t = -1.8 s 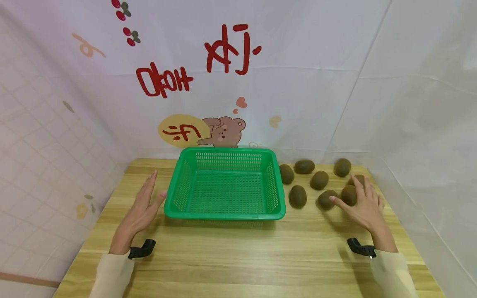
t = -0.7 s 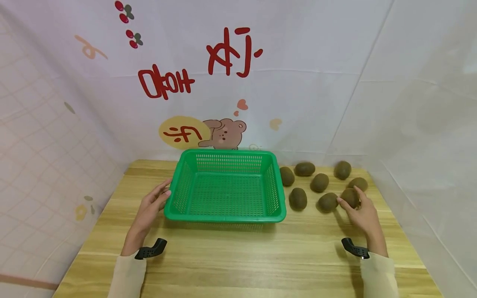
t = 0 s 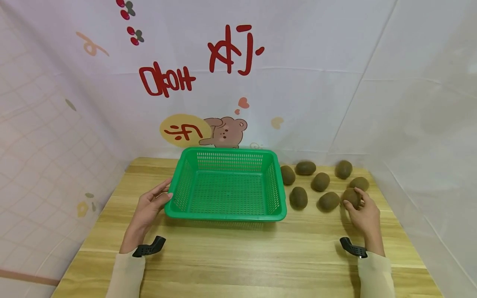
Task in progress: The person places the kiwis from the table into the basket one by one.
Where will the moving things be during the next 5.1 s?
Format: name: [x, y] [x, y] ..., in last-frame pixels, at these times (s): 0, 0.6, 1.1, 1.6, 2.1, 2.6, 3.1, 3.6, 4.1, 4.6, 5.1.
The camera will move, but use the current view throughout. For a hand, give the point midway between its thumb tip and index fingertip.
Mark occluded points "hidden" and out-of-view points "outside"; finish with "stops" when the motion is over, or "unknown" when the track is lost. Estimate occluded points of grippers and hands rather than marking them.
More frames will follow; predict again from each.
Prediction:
brown kiwi: [350, 197] [353, 194] [350, 189] [338, 185] [325, 184] [312, 182] [299, 180] [287, 182] [274, 184] [200, 200] [200, 200]
right hand: [353, 195] [356, 191] [353, 186] [341, 183] [327, 182] [316, 181] [303, 179] [289, 180] [275, 183] [278, 185] [287, 184]

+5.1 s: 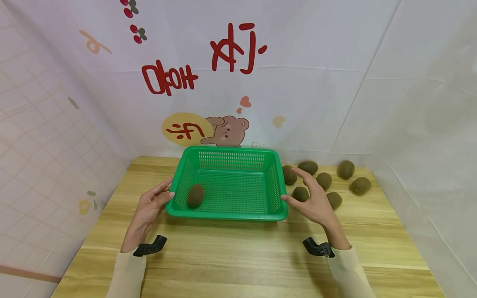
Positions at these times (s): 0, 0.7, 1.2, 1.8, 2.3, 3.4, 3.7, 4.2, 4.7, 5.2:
brown kiwi: [333, 200] [333, 200] [333, 200] [333, 200] [333, 200] [330, 199] [329, 196] [322, 189] [312, 187] [302, 185]
right hand: [289, 184] [305, 181] [317, 181] [328, 184] [331, 192] [329, 195] [327, 193] [321, 187] [310, 185] [301, 184]

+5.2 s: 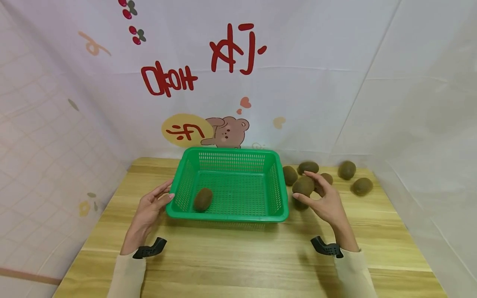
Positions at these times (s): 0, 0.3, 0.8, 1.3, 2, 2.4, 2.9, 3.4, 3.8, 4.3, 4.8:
brown kiwi: [303, 186] [296, 185] [283, 186] [205, 180] stops
right hand: [302, 185] [294, 184] [281, 184] [273, 185] [282, 182] [292, 180] [301, 182] [303, 189] [302, 193] stops

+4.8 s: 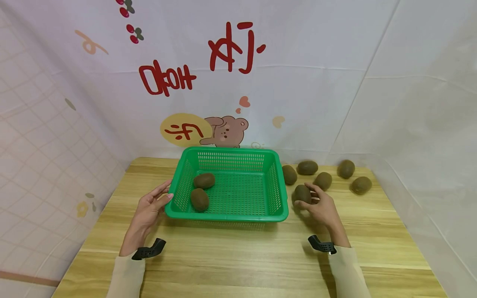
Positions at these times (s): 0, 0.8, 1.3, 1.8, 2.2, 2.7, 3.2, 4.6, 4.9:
brown kiwi: [302, 195] [304, 189] [303, 187] [301, 184] [297, 183] [290, 181] [281, 180] [207, 207] [207, 207]
right hand: [303, 193] [304, 188] [304, 185] [302, 183] [299, 182] [290, 180] [280, 179] [274, 180] [278, 178]

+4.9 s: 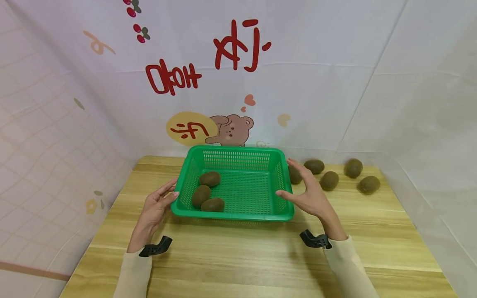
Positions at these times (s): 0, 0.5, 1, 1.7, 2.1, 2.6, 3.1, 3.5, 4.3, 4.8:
right hand: [284, 177] [294, 175] [310, 172] [329, 170] [340, 170] [355, 172] [367, 174] [370, 175] [375, 179] [373, 182]

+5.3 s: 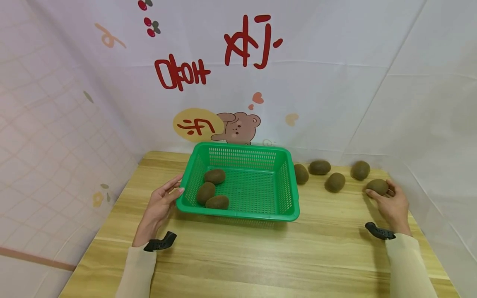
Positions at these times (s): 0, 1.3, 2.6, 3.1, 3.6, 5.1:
brown kiwi: [377, 187] [367, 184] [346, 178] [337, 176] [327, 174] [287, 179]
right hand: [381, 184] [370, 182] [348, 176] [340, 175] [329, 174] [287, 181]

